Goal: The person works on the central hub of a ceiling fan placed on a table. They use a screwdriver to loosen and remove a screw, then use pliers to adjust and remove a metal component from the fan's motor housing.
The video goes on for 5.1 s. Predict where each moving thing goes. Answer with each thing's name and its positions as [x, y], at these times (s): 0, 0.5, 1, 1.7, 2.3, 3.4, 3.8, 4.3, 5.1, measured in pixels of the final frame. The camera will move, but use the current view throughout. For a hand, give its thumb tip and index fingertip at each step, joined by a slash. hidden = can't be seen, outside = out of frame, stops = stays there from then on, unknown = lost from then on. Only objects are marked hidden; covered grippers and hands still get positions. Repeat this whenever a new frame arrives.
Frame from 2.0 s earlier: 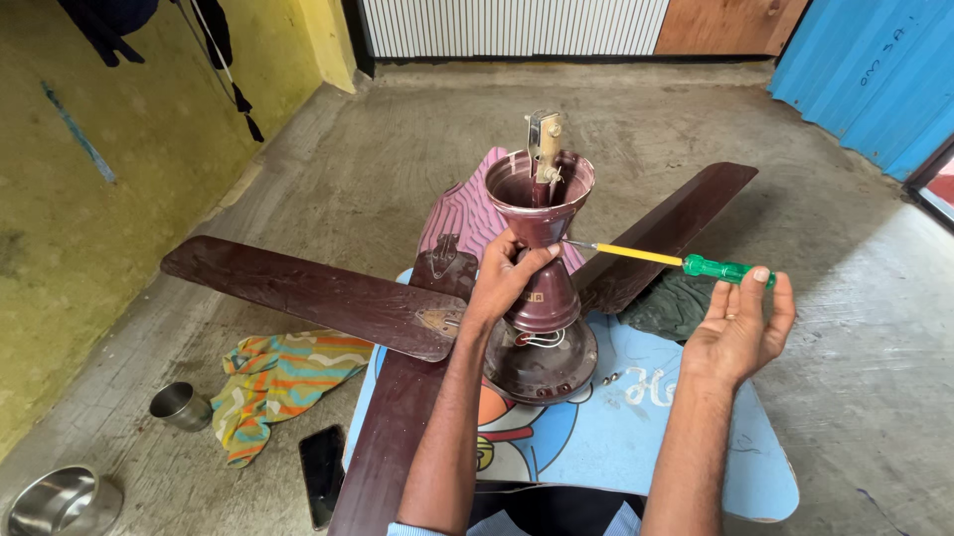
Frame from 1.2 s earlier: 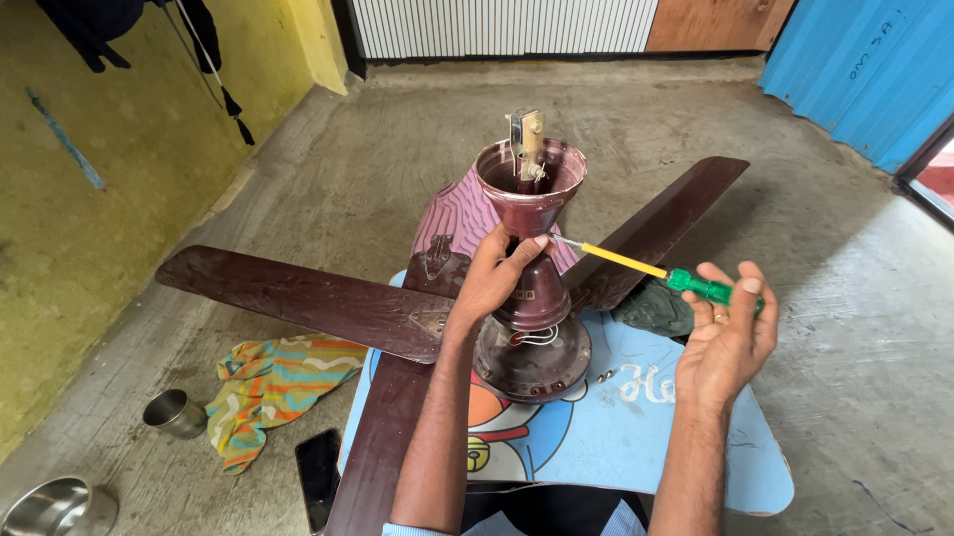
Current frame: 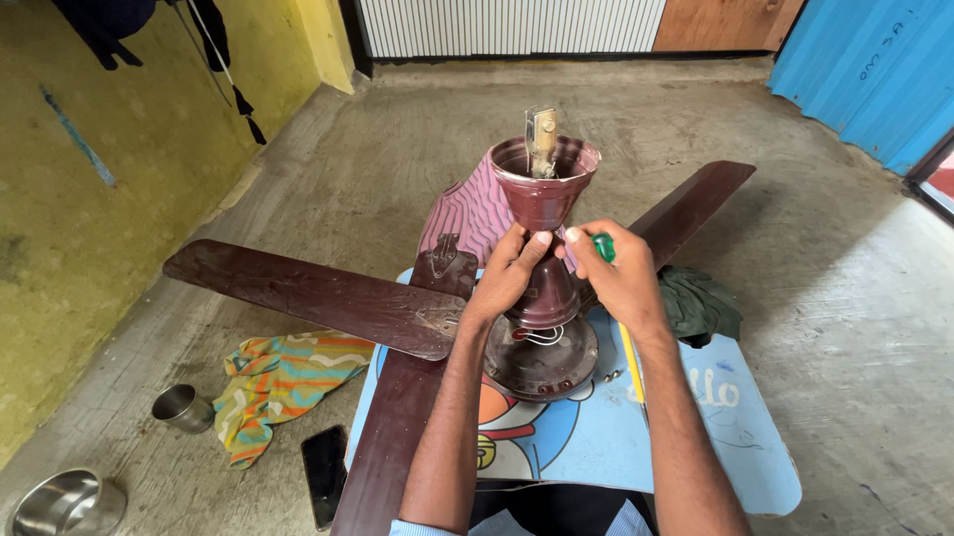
green and yellow screwdriver: [626, 339] [607, 327] [604, 329] [604, 325] [602, 322] [648, 339] [648, 361] [662, 325] [657, 399]
small metal screw: [560, 232] hidden hidden hidden [562, 230] [624, 344] [627, 370] hidden hidden
left hand: [547, 234]/[557, 222] [545, 235]/[552, 213] [541, 231]/[552, 210] [540, 231]/[550, 211] [546, 229]/[559, 217] [545, 230]/[559, 227] [543, 233]/[560, 230] [536, 240]/[558, 228] [533, 254]/[518, 218]
right hand: [571, 232]/[570, 240] [562, 230]/[566, 235] [559, 231]/[563, 234] [564, 228]/[566, 233] [570, 223]/[566, 236] [624, 344]/[627, 341] [633, 369]/[633, 366] [629, 322]/[631, 315] [691, 294]/[677, 312]

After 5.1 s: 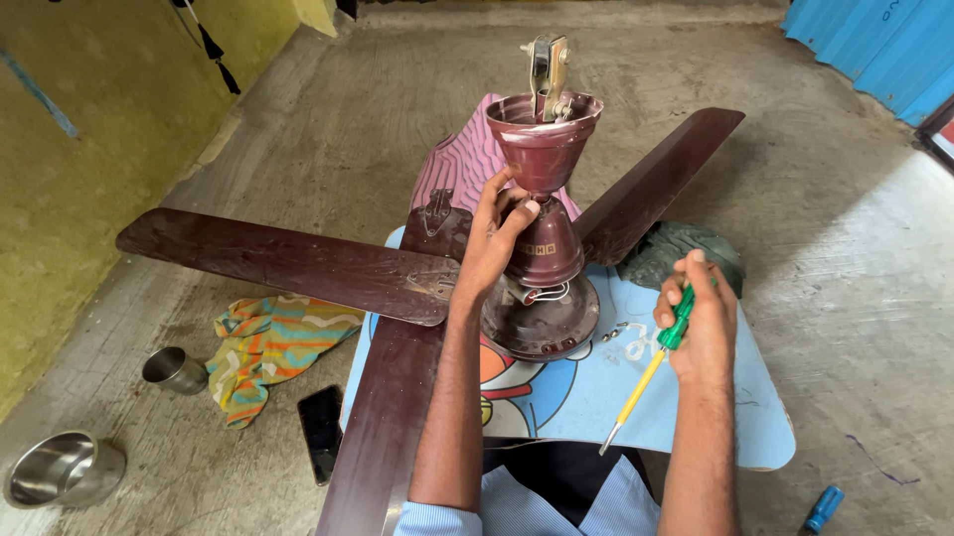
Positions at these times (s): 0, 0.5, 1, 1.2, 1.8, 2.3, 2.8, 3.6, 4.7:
green and yellow screwdriver: [657, 359] [643, 354] [664, 252] [674, 187] [656, 183] [670, 184] [671, 186] [595, 99] [605, 103]
left hand: [530, 209]/[514, 169] [481, 103]/[489, 78] [546, 133]/[531, 59] [562, 129]/[556, 57] [558, 114]/[533, 111] [544, 117]/[526, 126] [544, 127]/[540, 127] [550, 118]/[544, 122] [554, 117]/[550, 124]
right hand: [699, 251]/[682, 270] [700, 255]/[676, 267] [617, 141]/[615, 141] [588, 85]/[587, 103] [571, 92]/[576, 121] [564, 115]/[570, 94] [566, 121]/[567, 101] [582, 124]/[581, 100] [582, 122]/[584, 97]

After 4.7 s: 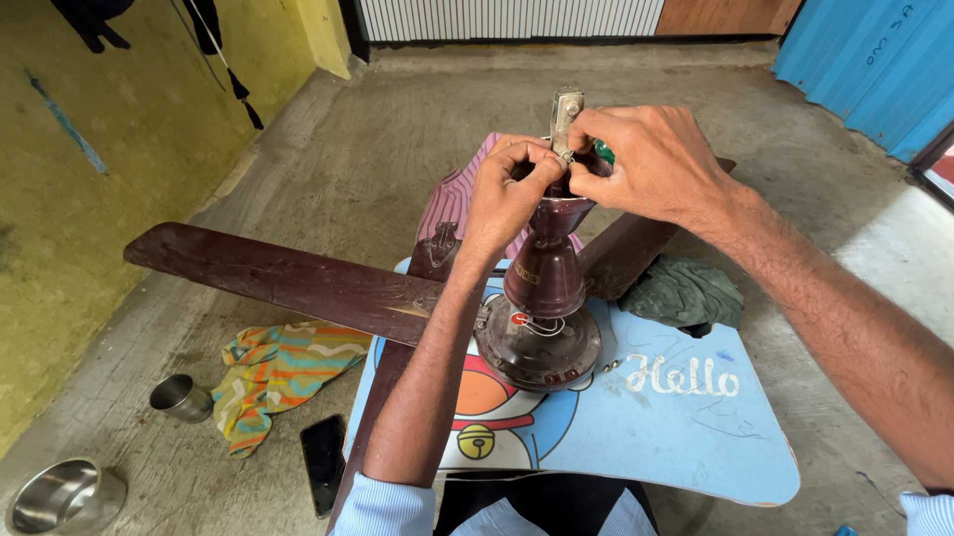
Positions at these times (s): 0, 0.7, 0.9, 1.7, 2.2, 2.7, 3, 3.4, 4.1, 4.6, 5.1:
green and yellow screwdriver: [604, 152] [606, 148] [604, 149] [603, 155] [604, 155] [676, 231] [706, 237] [598, 149] [605, 145] [697, 225] [710, 221]
left hand: [557, 162]/[553, 168] [554, 164]/[554, 170] [552, 163]/[552, 169] [558, 161]/[558, 170] [547, 161]/[548, 167] [561, 158]/[551, 165] [553, 160]/[550, 167] [550, 160]/[549, 168] [555, 168]/[548, 165] [561, 168]/[559, 148] [566, 166]/[552, 115]

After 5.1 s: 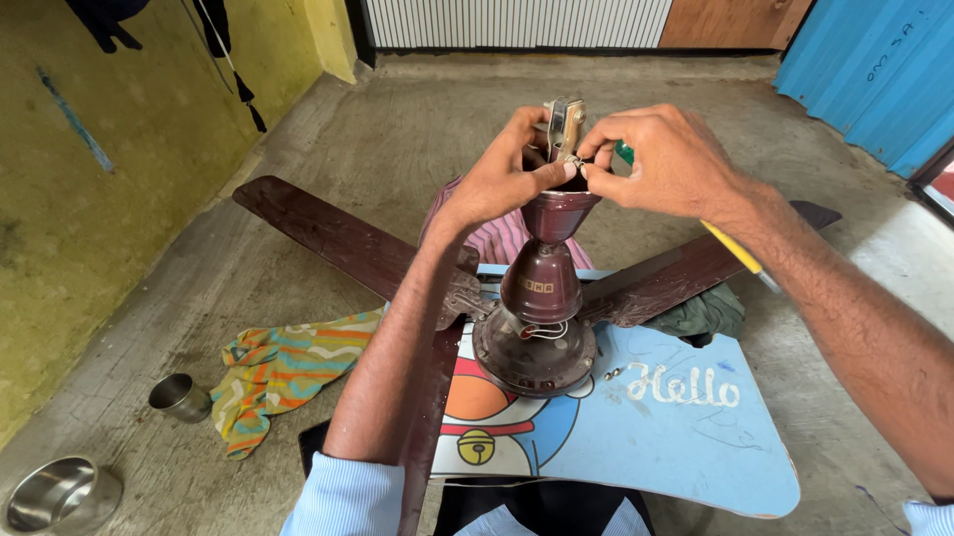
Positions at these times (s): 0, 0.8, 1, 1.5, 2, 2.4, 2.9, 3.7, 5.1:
green and yellow screwdriver: [711, 228] [708, 222] [710, 224] [698, 222] [686, 217] [671, 226] [705, 244] [712, 240] [684, 244]
left hand: [568, 170]/[555, 119] [572, 161]/[563, 128] [569, 168]/[549, 129] [577, 169]/[552, 125] [571, 165]/[542, 127] [570, 165]/[538, 129] [570, 161]/[553, 150] [572, 158]/[554, 146] [563, 163]/[567, 155]
right hand: [595, 176]/[588, 157] [591, 170]/[587, 148] [597, 167]/[591, 150] [599, 173]/[596, 155] [584, 161]/[583, 153] [583, 155]/[583, 146] [587, 157]/[584, 145] stops

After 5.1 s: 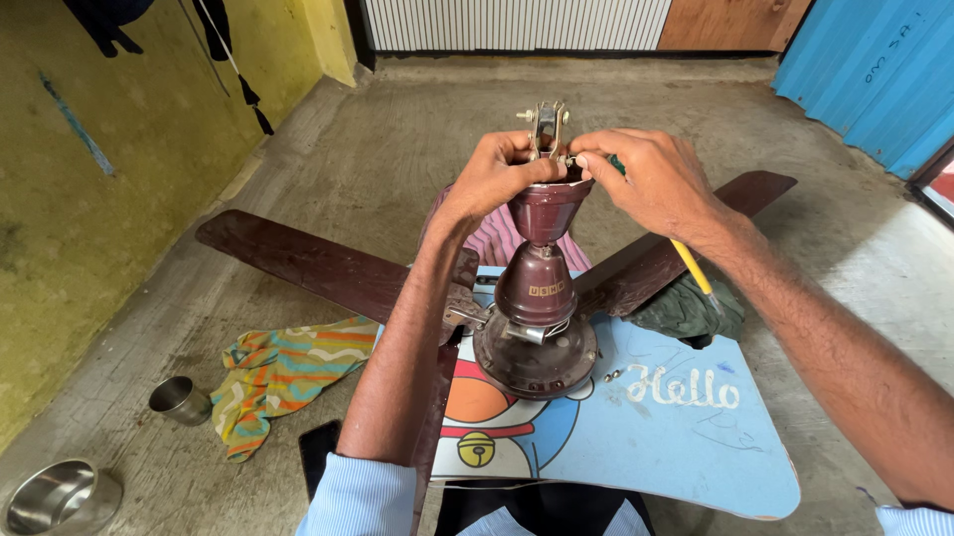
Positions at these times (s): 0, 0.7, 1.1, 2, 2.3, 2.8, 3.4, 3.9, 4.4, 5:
green and yellow screwdriver: [678, 246] [665, 231] [677, 222] [643, 219] [645, 223] [654, 220] [659, 224] [658, 225] [643, 233] [643, 256]
right hand: [583, 163]/[580, 150] [586, 158]/[579, 151] [585, 158]/[576, 147] [580, 165]/[579, 161] [578, 156]/[581, 161] [574, 155]/[576, 162] [572, 159]/[573, 159] [572, 162]/[573, 160] [571, 151]/[574, 151] [565, 149]/[572, 147]

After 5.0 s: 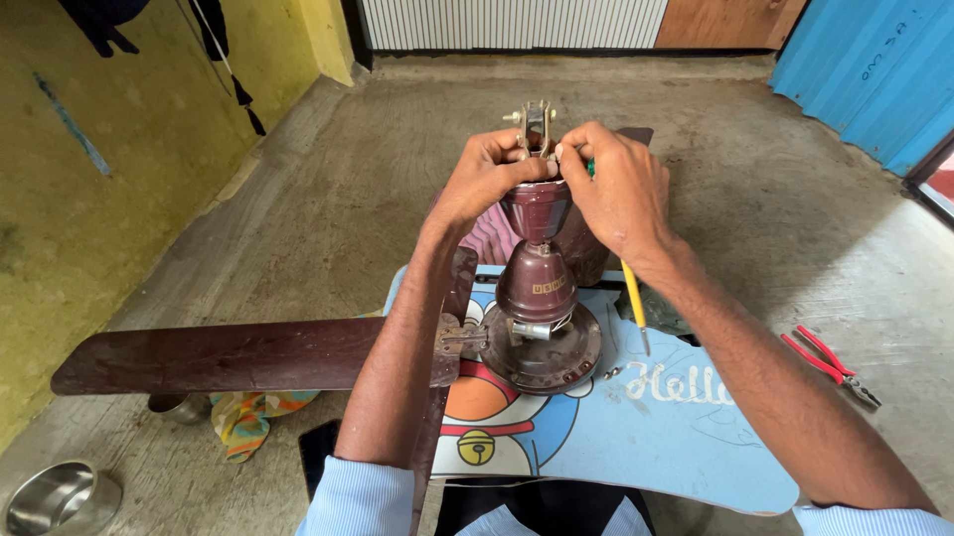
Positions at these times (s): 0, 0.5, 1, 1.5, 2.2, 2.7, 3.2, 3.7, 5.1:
maroon ceiling fan: [537, 286] [526, 288] [544, 285] [519, 296] [375, 371] [349, 445] [380, 381] [387, 334] [541, 286]
green and yellow screwdriver: [626, 270] [645, 288] [737, 301] [653, 370] [556, 381] stops
red-handled pliers: [829, 365] [829, 365] [829, 365] [829, 365] [829, 365] [829, 365] [695, 290] [693, 178] [597, 142]
left hand: [545, 167]/[552, 155] [534, 168]/[537, 161] [556, 160]/[556, 156] [517, 168]/[522, 153] [294, 237]/[286, 234] [243, 305]/[250, 301] [312, 247]/[302, 239] [332, 198]/[332, 193] [577, 140]/[587, 120]
right hand: [562, 150]/[568, 148] [549, 150]/[555, 151] [641, 212]/[640, 205] [613, 301]/[621, 292] [669, 302]/[685, 269] [673, 316]/[682, 271] [658, 298]/[661, 289] [727, 137]/[722, 143] [708, 195]/[665, 215]

